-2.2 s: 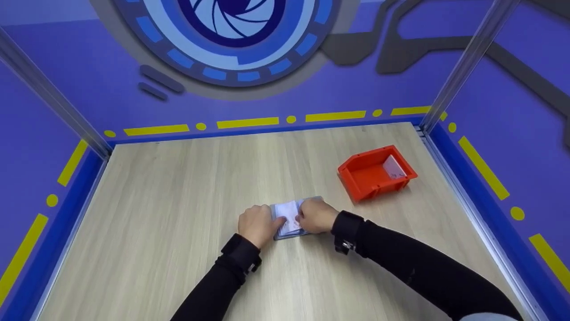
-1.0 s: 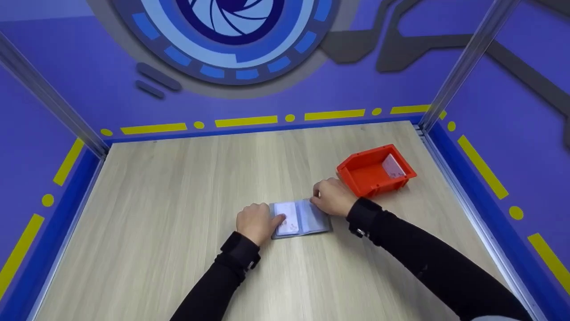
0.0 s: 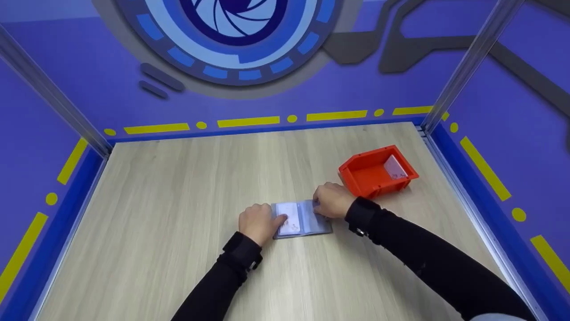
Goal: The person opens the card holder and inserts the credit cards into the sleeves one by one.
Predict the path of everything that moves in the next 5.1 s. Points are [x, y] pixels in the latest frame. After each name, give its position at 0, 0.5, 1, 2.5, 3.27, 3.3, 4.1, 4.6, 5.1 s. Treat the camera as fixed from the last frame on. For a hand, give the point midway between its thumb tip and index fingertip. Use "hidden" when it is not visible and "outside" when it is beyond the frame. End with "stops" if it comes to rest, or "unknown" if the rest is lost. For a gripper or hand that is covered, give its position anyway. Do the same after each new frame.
right hand: [318, 209] [317, 209] [314, 205] [292, 204] [290, 200] [292, 200] [377, 162] [403, 173] [410, 172]

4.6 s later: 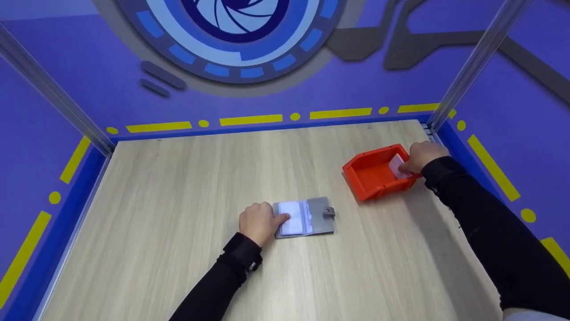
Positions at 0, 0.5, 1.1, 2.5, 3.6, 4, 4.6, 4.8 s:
pale pink patterned credit card: [399, 166] [402, 163] [399, 153] [314, 217] [309, 214] [303, 217] stops
right hand: [408, 172] [415, 171] [401, 165] [325, 222] [321, 219] [318, 222] [319, 217] [320, 214]

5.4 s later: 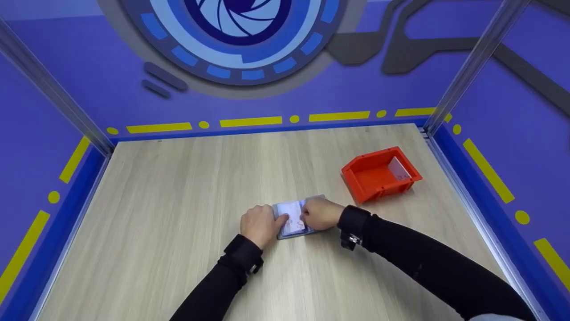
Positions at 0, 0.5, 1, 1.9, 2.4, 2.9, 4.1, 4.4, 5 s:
gray card holder: [302, 218] [304, 219] [306, 218] [304, 217] [299, 222] [300, 215] [298, 213] [309, 199] [298, 204]
left hand: [283, 222] [281, 221] [283, 222] [291, 223] [266, 211] [275, 206] [283, 222] [285, 219] [283, 213]
right hand: [308, 222] [314, 213] [332, 216] [315, 199] [293, 210] [311, 218] [305, 214] [312, 198] [306, 210]

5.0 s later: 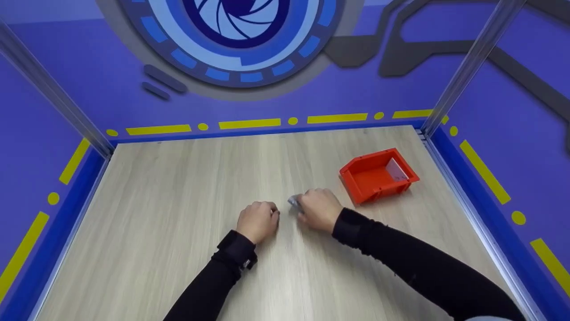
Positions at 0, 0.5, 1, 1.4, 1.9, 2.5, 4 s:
left hand: [281, 215] [277, 214] [285, 219] [287, 216] [287, 215] [290, 230] [290, 229]
right hand: [304, 211] [298, 221] [318, 218] [319, 221] [316, 227] [320, 212] [305, 217]

